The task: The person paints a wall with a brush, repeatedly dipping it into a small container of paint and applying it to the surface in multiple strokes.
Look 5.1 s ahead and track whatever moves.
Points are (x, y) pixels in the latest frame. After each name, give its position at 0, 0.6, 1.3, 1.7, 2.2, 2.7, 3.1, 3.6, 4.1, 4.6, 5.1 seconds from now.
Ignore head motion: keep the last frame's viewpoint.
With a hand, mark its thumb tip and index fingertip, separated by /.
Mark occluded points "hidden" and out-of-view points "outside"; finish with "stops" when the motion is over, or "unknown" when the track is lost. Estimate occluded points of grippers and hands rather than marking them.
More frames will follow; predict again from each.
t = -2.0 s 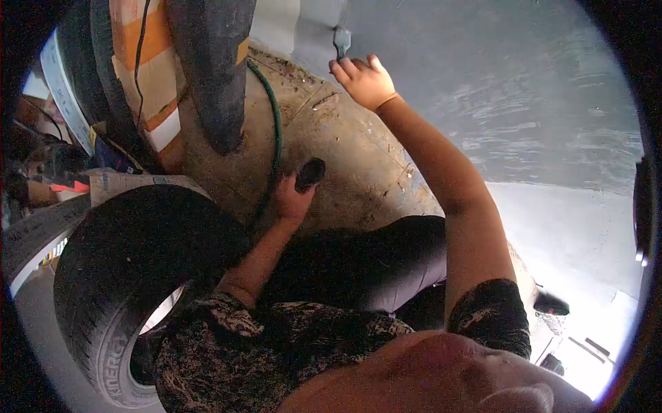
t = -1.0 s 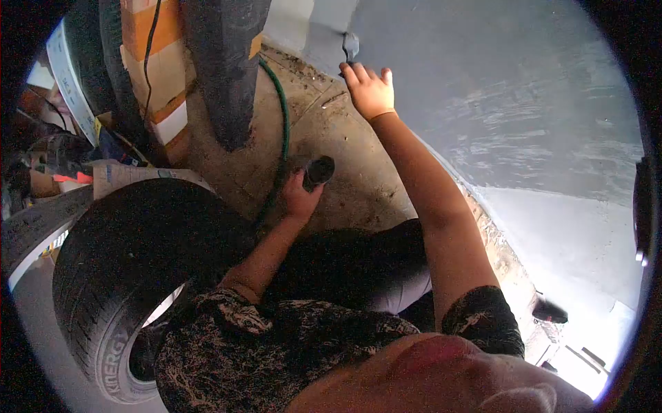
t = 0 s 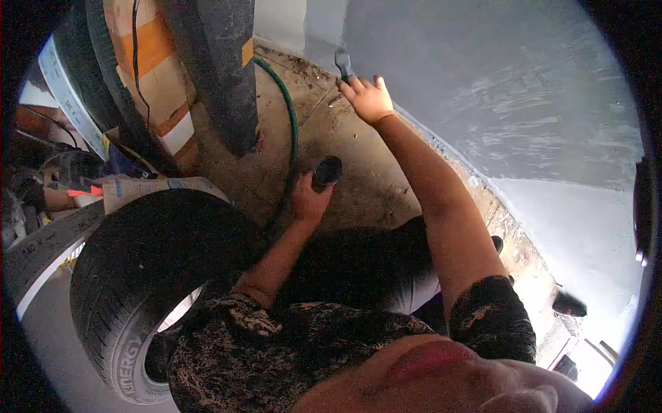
small paintbrush: (343, 66) (344, 65) (352, 78) (350, 77) (356, 78) (368, 88) (332, 74) (344, 71) (335, 59) (340, 65) (341, 64)
right hand: (352, 94)/(340, 81) (355, 96)/(343, 85) (354, 101)/(347, 92) (349, 101)/(349, 95) (345, 103)/(349, 97) (344, 108)/(347, 101) (338, 100)/(335, 93) (343, 97)/(342, 92) (341, 86)/(335, 73) (345, 92)/(338, 78) (350, 92)/(342, 78)

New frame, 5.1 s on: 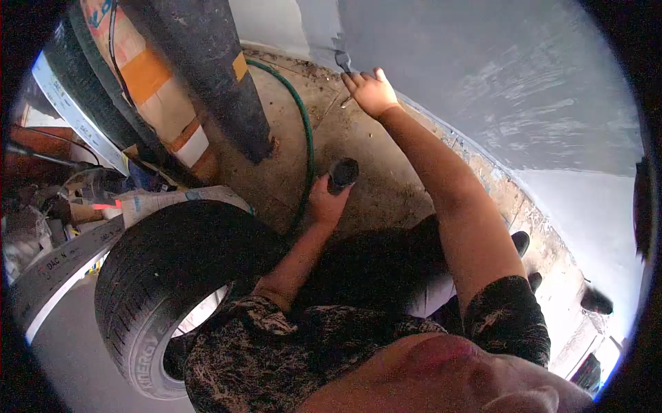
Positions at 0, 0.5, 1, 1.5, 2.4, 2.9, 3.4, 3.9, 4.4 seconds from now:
small paintbrush: (344, 64) (353, 74) (346, 70) (383, 59) (391, 119) (396, 125) (393, 103) hidden hidden
small paint cup: (342, 176) (342, 176) (341, 175) (340, 174) (342, 171) (332, 170) (304, 151) (305, 167) (296, 185)
left hand: (349, 185)/(329, 175) (348, 185)/(327, 174) (349, 185)/(329, 175) (350, 185)/(330, 175) (354, 186)/(340, 176) (343, 182)/(330, 178) (321, 170)/(303, 160) (321, 185)/(296, 174) (313, 210)/(288, 193)
right hand: (357, 92)/(347, 78) (360, 95)/(352, 81) (357, 88)/(351, 80) (408, 59)/(406, 63) (401, 114)/(396, 103) (401, 113)/(403, 114) (407, 92)/(404, 96) unknown

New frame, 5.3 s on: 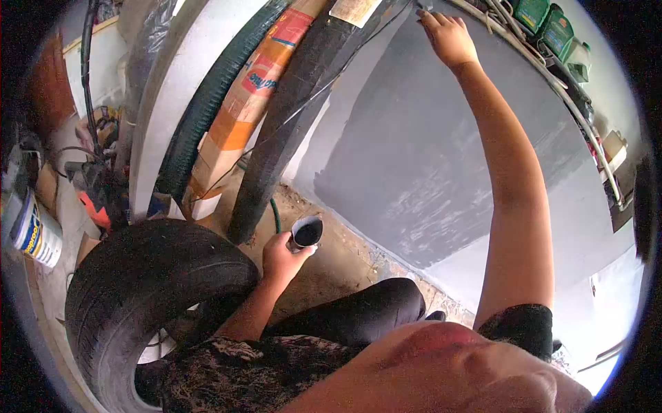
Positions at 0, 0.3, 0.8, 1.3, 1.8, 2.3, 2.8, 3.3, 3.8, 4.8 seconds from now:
small paintbrush: (424, 5) (420, 8) (414, 14) (408, 19) (405, 23) (402, 27) (399, 31) (392, 49) (399, 73) (374, 70)
small paint cup: (305, 233) (307, 233) (306, 235) (307, 237) (305, 236) (303, 237) (305, 238) (307, 238) (328, 240) (334, 267)
left hand: (312, 247)/(296, 240) (313, 248)/(298, 240) (311, 248)/(297, 241) (312, 250)/(298, 242) (312, 249)/(298, 241) (309, 250)/(295, 243) (311, 253)/(296, 244) (314, 252)/(299, 244) (334, 250)/(321, 242) (336, 275)/(326, 266)
right hand: (424, 23)/(421, 12) (422, 19)/(423, 10) (422, 21)/(425, 15) (413, 33)/(415, 25) (413, 26)/(409, 12) (415, 16)/(417, 7) (405, 50)/(396, 35) (407, 73)/(394, 59) (409, 96)/(402, 83) (378, 94)/(372, 81)

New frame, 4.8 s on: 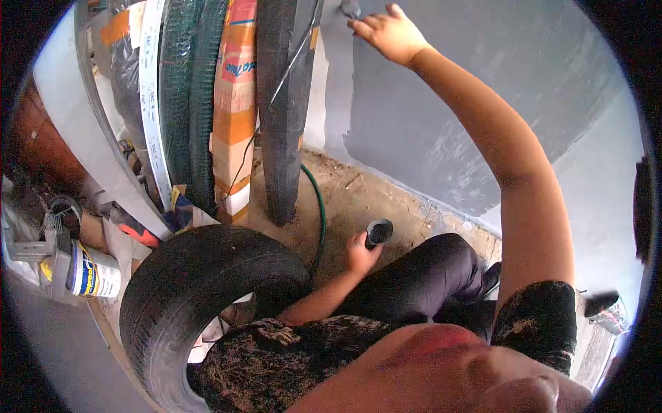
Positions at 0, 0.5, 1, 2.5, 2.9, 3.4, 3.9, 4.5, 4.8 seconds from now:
small paintbrush: (352, 11) (355, 17) (352, 30) (354, 111) (353, 100) (351, 114) (349, 125) (349, 134) (345, 140)
right hand: (366, 35)/(355, 24) (361, 42)/(352, 29) (361, 55)/(349, 43) (360, 137)/(351, 125) (355, 126)/(352, 115) (354, 137)/(350, 126) (349, 144)/(346, 136) (351, 152)/(347, 142) (351, 150)/(347, 144)

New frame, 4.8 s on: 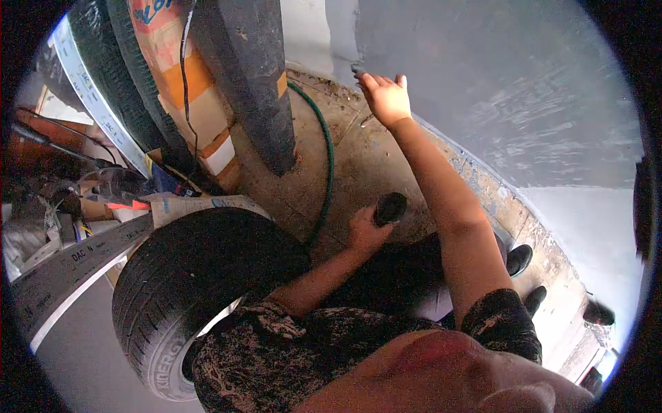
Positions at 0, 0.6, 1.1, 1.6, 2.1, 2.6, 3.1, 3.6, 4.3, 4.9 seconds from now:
small paintbrush: (358, 71) (365, 56) (365, 50) (363, 35) (363, 19) (368, 16) (370, 12) (363, 10) (360, 9) (363, 60)
right hand: (367, 86)/(361, 77) (367, 79)/(364, 69) (366, 73)/(363, 62) (366, 63)/(361, 51) (364, 51)/(358, 39) (372, 47)/(364, 35) (375, 39)/(367, 26) (369, 39)/(363, 24) (365, 42)/(361, 28) (375, 66)/(373, 59)

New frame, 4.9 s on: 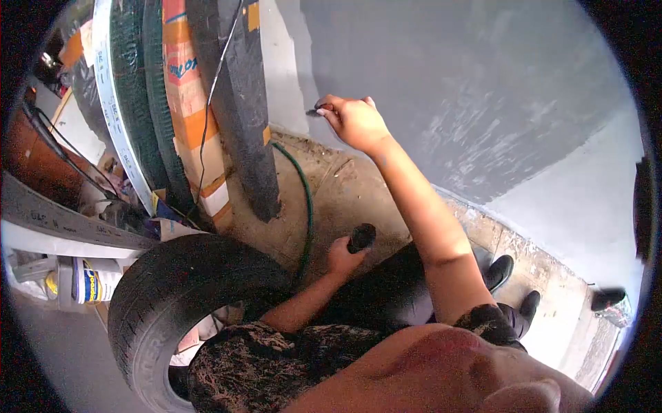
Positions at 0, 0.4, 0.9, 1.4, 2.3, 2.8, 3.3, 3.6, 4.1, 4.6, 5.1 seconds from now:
small paintbrush: (318, 110) (389, 185) (396, 200) (378, 202) (360, 220) (361, 223) (363, 221) (364, 222) (362, 215) stops
small paint cup: (361, 239) (361, 233) (364, 233) (358, 227) (355, 225) (353, 225) (355, 227) (355, 226) (352, 225) stops
left hand: (368, 250)/(352, 239) (369, 246)/(356, 238) (371, 248)/(358, 239) (366, 240)/(351, 231) (362, 235)/(347, 227) stops
right hand: (325, 113)/(325, 109) (400, 189)/(399, 181) (397, 192)/(399, 188) (392, 184)/(392, 188) (364, 222)/(361, 214) (365, 221)/(361, 214) (366, 219)/(364, 212) (366, 218)/(365, 210) (368, 199)/(370, 197) stops

